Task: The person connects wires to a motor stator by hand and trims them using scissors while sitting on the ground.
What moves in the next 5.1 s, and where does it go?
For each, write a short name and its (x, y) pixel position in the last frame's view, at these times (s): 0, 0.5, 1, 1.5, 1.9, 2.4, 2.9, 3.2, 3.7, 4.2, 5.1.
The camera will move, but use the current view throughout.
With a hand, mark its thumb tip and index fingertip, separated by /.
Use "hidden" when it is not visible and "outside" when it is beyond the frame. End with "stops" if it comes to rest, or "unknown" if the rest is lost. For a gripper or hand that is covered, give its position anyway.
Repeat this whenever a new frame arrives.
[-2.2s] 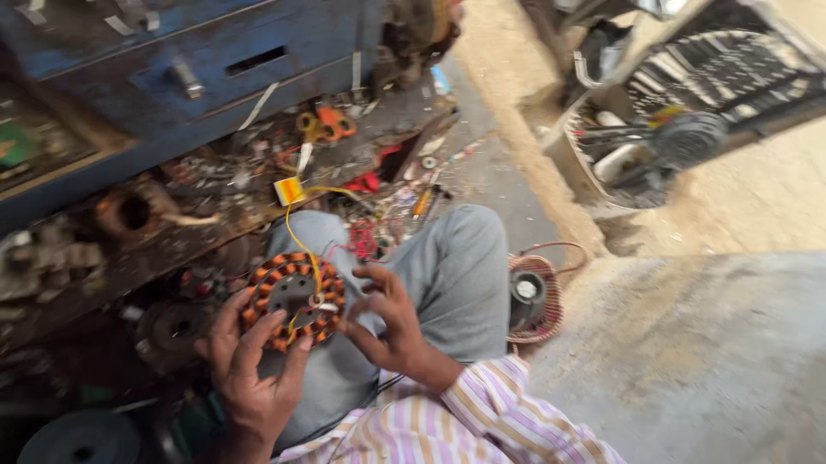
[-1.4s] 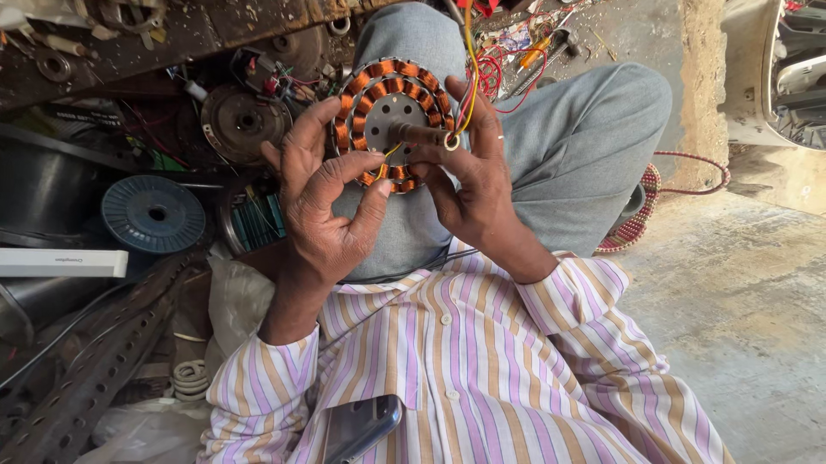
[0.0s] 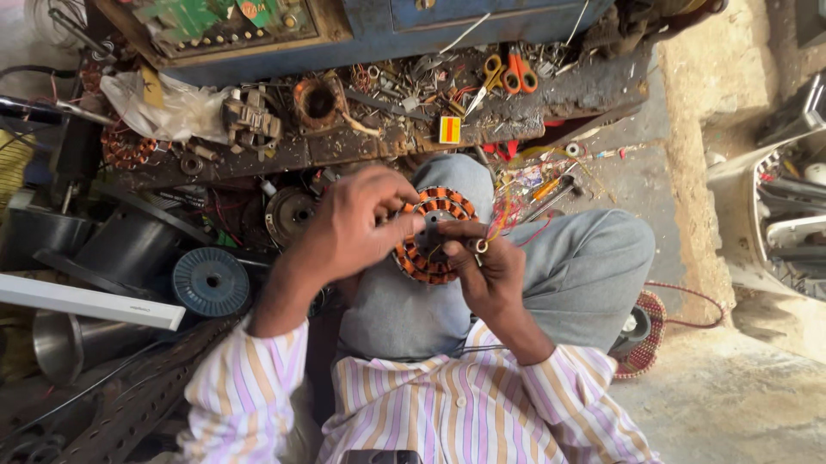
copper-wound motor stator with shaft and wires: (435, 233) (427, 241) (428, 232) (446, 220) (445, 210) (444, 212) (443, 212) (436, 208) (446, 210) stops
right hand: (449, 242)/(446, 227) (449, 260)/(451, 240) (452, 255)/(454, 232) (476, 297)/(459, 293) (508, 268)/(506, 262) (458, 264)/(467, 249) (475, 254)/(470, 248) (486, 251)/(489, 248) (469, 259)/(469, 247) (473, 262)/(479, 258) (492, 258)/(483, 246)

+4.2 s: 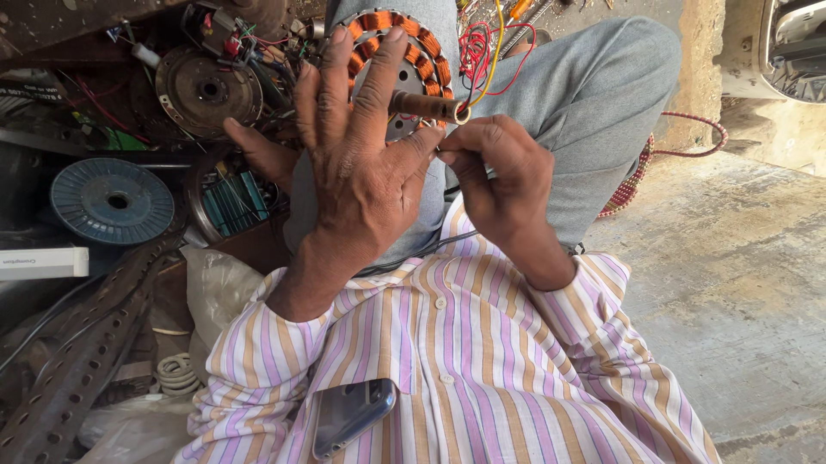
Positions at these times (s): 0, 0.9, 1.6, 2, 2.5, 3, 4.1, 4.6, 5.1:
copper-wound motor stator with shaft and wires: (390, 77) (398, 75) (398, 72) (396, 72) (395, 69) (385, 71) (387, 71) (375, 84) (359, 133)
left hand: (434, 142)/(438, 132) (444, 147)/(426, 146) (448, 151)/(419, 149) (441, 146)/(423, 136) (445, 144)/(428, 136) (426, 137)/(414, 147) (411, 139)/(411, 131) (420, 136)/(405, 122) (320, 20)/(312, 23)
right hand: (448, 150)/(456, 144) (473, 139)/(460, 122) (472, 140)/(463, 122) (471, 140)/(462, 124) (466, 141)/(459, 121) (459, 141)/(458, 129) (440, 139)/(446, 140) (425, 134)/(448, 110) (370, 139)/(373, 113)

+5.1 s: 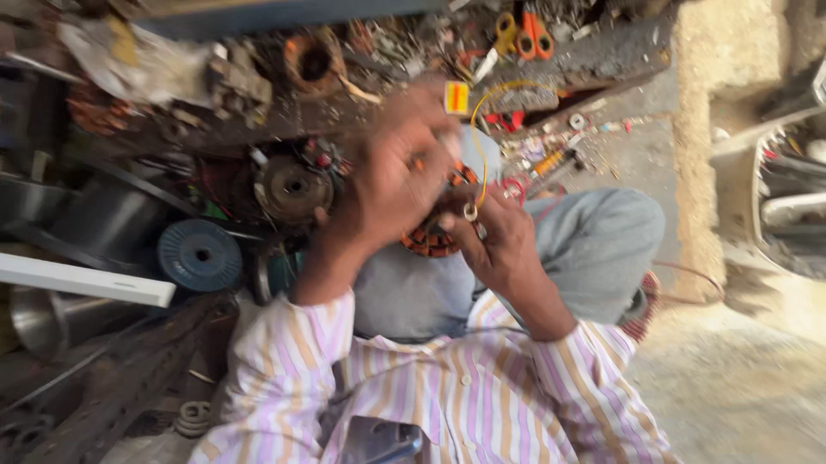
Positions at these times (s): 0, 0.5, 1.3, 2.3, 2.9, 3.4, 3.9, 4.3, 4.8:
copper-wound motor stator with shaft and wires: (436, 213) (447, 204) (465, 180) stops
left hand: (449, 143)/(443, 143) (457, 194)/(459, 184) (479, 249)/(478, 224) (485, 239)/(474, 240) (478, 242)/(474, 236) (479, 236)/(465, 245) (481, 242)/(468, 246) (480, 237)/(473, 235) (477, 232)/(472, 230)
right hand: (444, 217)/(449, 201) (480, 220)/(483, 201) (478, 278)/(486, 250) (494, 258)/(495, 257) (510, 245)/(505, 236) (509, 245)/(504, 236) (508, 245)/(505, 236) (503, 247)/(500, 238) (497, 245)/(496, 235)

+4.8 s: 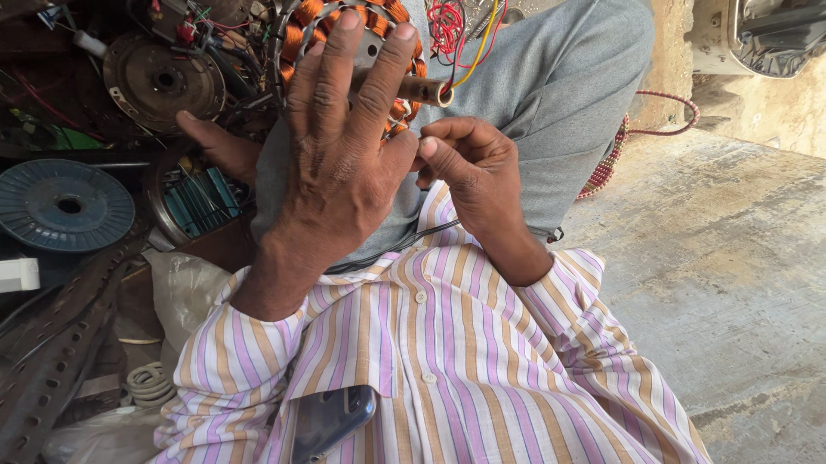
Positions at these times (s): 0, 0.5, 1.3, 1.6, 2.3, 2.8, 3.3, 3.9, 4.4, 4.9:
copper-wound motor stator with shaft and wires: (354, 61) (348, 60) (344, 58) (344, 57) (371, 72) (377, 78) (368, 82) (348, 94) stops
left hand: (396, 141)/(389, 137) (403, 126)/(379, 66) (379, 145)/(371, 150) (391, 160)/(373, 136) (380, 162)/(382, 137) (388, 124)/(371, 126) (402, 154)/(406, 143) (390, 158)/(377, 139) (387, 169)/(379, 156) (390, 172)/(384, 156)
right hand: (430, 146)/(428, 131) (430, 140)/(422, 124) (417, 147)/(425, 152) (438, 141)/(442, 151) (391, 162)/(400, 145) (402, 165)/(407, 153) (414, 166)/(425, 161) unknown

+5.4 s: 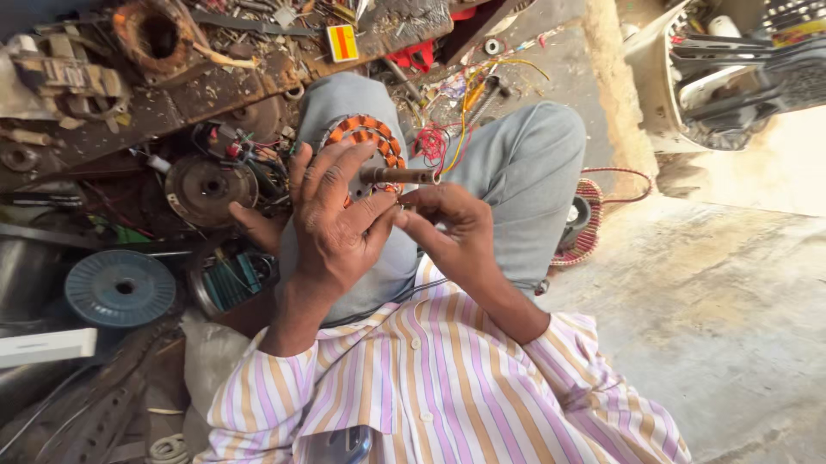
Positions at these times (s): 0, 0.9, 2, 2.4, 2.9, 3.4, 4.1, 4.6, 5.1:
left hand: (397, 210)/(390, 197) (396, 202)/(392, 192) (400, 204)/(393, 192) (388, 196)/(389, 193) (390, 196)/(388, 190) (394, 198)/(388, 188) (388, 203)/(385, 189) (376, 195)/(376, 184) (363, 186)/(364, 183)
right hand: (403, 214)/(408, 202) (403, 201)/(409, 190) (421, 196)/(423, 182) (424, 192)/(427, 176) (409, 203)/(411, 190) (410, 196)/(410, 189) (418, 193)/(412, 184) (397, 195)/(390, 190) (396, 202)/(393, 188)

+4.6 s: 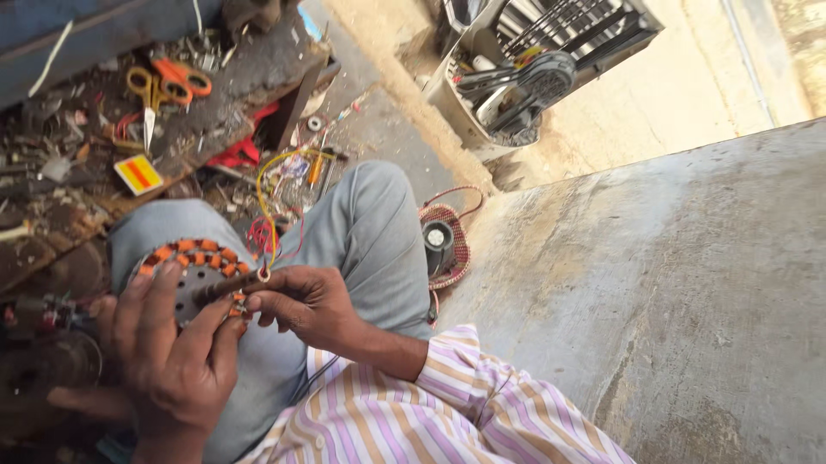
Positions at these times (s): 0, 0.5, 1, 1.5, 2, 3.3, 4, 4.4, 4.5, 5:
left hand: (230, 313)/(224, 304) (212, 311)/(209, 309) (222, 309)/(217, 310) (231, 305)/(225, 305) (224, 302)/(221, 306) (234, 304)/(219, 308) (240, 303)/(226, 305) (238, 303)/(232, 301) (238, 301)/(227, 305) (230, 307)/(222, 314)
right hand: (256, 301)/(249, 299) (257, 308)/(251, 296) (254, 309)/(250, 296) (245, 320)/(244, 308) (264, 310)/(262, 295) (271, 305)/(265, 289) (275, 300)/(271, 293) (273, 309)/(271, 300) (276, 303)/(274, 291) (266, 311)/(258, 304)

